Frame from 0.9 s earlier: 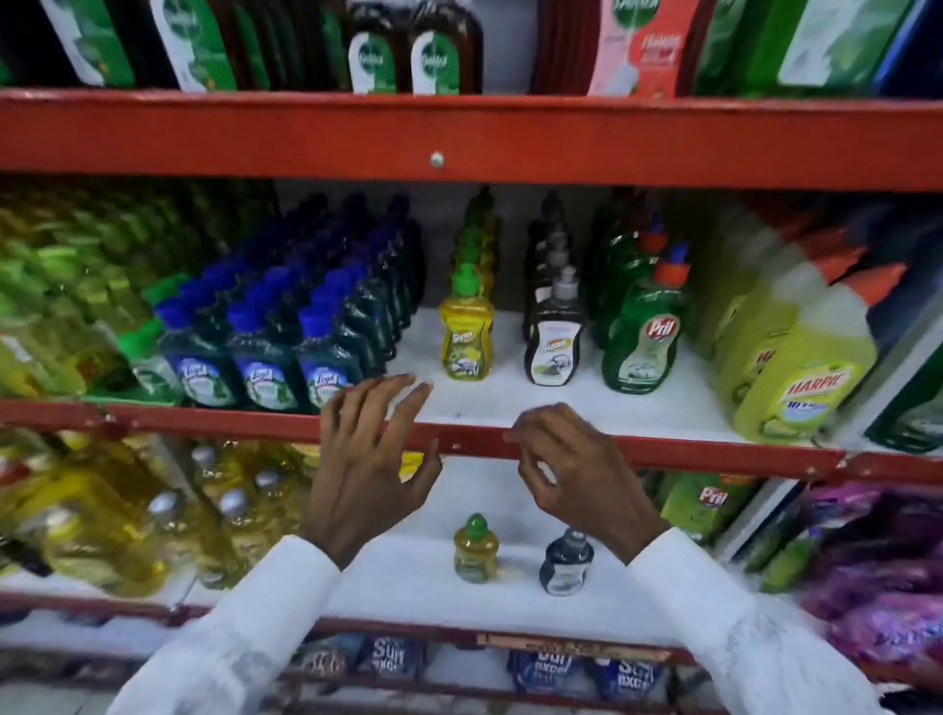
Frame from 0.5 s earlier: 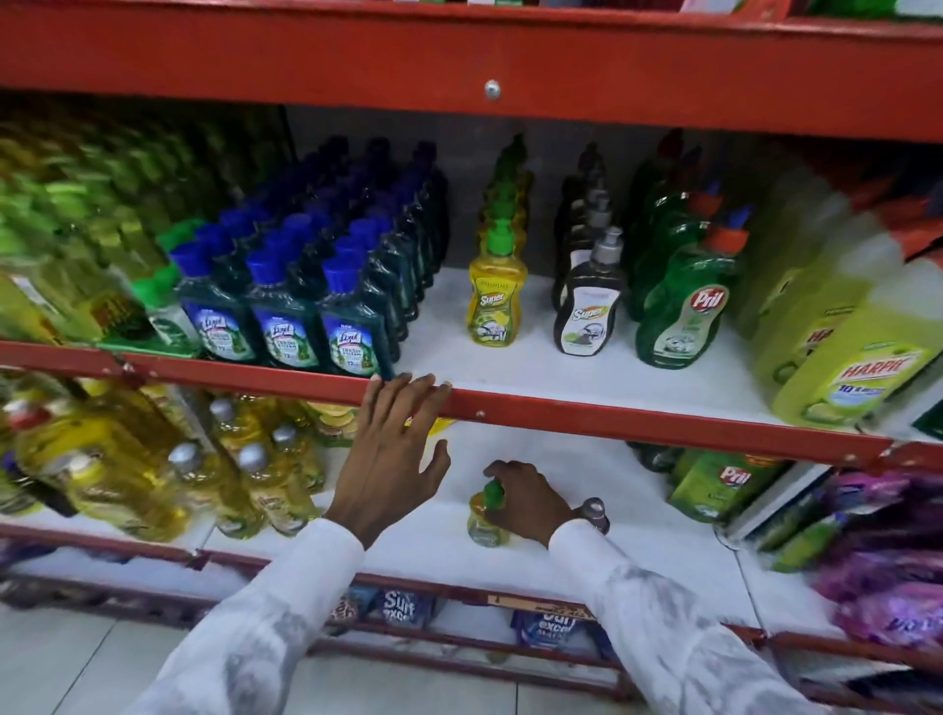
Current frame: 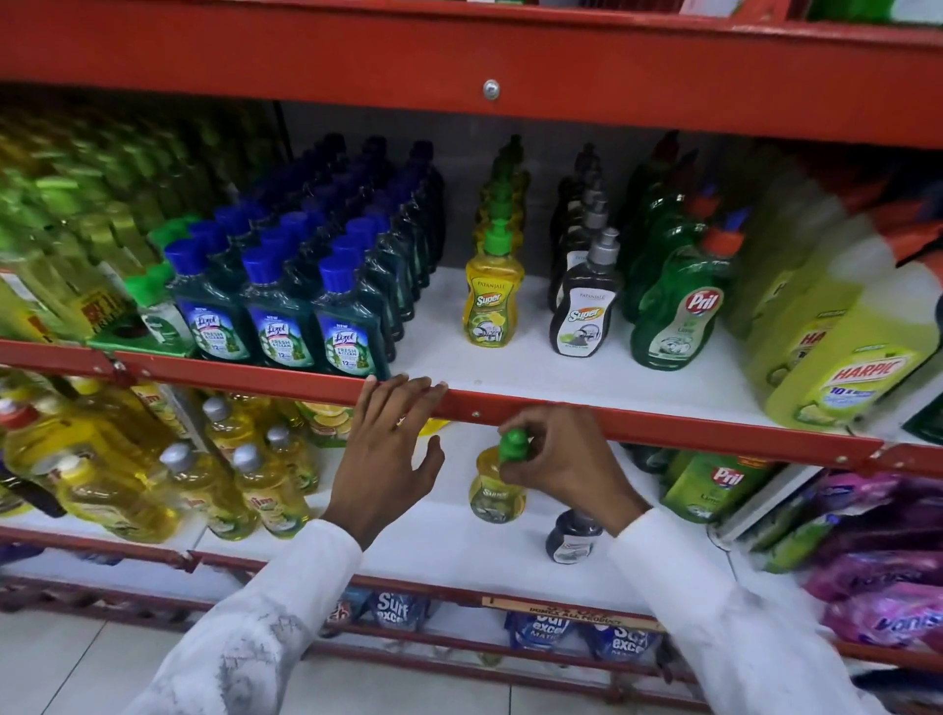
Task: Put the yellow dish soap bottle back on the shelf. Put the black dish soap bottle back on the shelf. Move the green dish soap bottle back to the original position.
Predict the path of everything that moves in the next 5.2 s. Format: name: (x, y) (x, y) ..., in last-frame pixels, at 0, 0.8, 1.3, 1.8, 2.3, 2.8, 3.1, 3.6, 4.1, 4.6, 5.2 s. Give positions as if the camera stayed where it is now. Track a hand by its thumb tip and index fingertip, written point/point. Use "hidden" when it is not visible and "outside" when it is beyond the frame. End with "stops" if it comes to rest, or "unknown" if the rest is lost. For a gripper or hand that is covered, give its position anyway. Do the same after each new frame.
yellow dish soap bottle with green cap: (500, 481) (475, 327) stops
black dish soap bottle with grey cap: (573, 537) (573, 537) (573, 537) (573, 537) (585, 535) (669, 377) (603, 321) (590, 335) stops
green Pril dish soap bottle: (930, 419) (930, 419) (930, 419) (930, 419) (930, 419) (930, 419) (930, 419) (930, 419) (930, 419) outside outside
left hand: (434, 439)/(438, 386) (437, 437)/(444, 390) (500, 446)/(496, 385) (541, 454)/(543, 394) (538, 456)/(542, 396) (533, 458)/(544, 398) (531, 467)/(549, 398) (546, 463)/(548, 397) (661, 470)/(682, 404) (662, 470)/(678, 404) (651, 468)/(661, 403)
right hand: (504, 475)/(502, 440) (461, 296)/(481, 261) (565, 359)/(568, 309) (606, 497)/(602, 477) (589, 520)/(581, 500) (669, 320)/(689, 285) (605, 278)/(620, 261) (598, 306)/(622, 250) (903, 413)/outside (942, 371)/outside (939, 343)/outside

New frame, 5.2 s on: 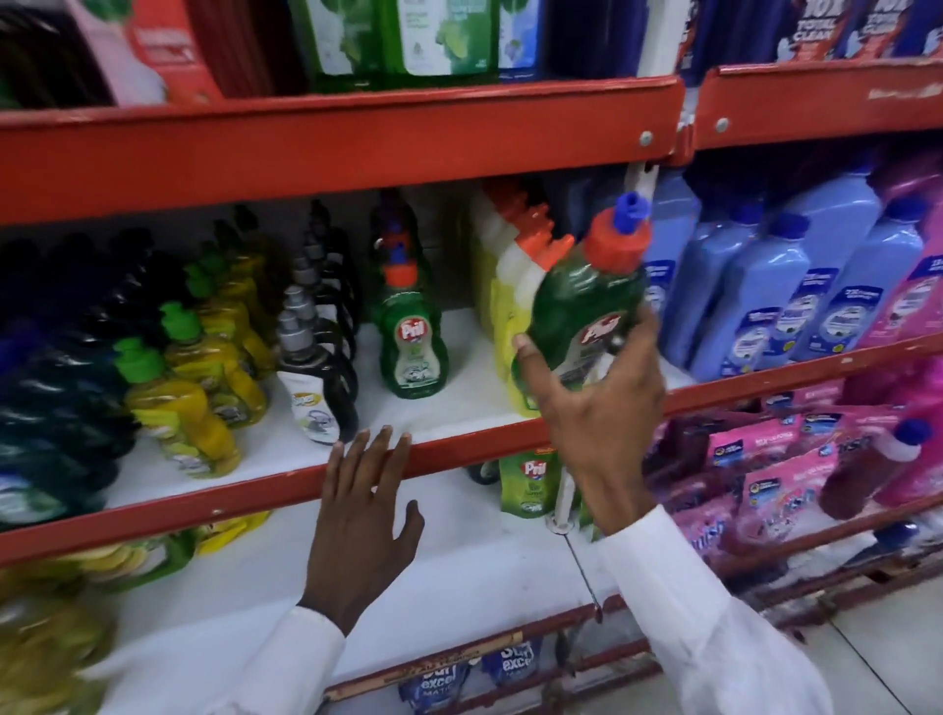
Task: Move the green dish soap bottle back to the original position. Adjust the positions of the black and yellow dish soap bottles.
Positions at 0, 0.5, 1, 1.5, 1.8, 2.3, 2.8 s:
green Pril dish soap bottle: (585, 317) (415, 360) stops
left hand: (410, 503)/(401, 436) (392, 499)/(377, 445) (406, 417)/(391, 383) (399, 420)/(389, 385) (290, 429)/(285, 406) (306, 426)/(292, 404) (239, 441)/(235, 426)
right hand: (525, 333)/(623, 294) (370, 379)/(444, 342) (439, 398)/(447, 368) (441, 395)/(460, 362) (363, 417)/(359, 391) (342, 413)/(340, 383) (348, 414)/(337, 388)

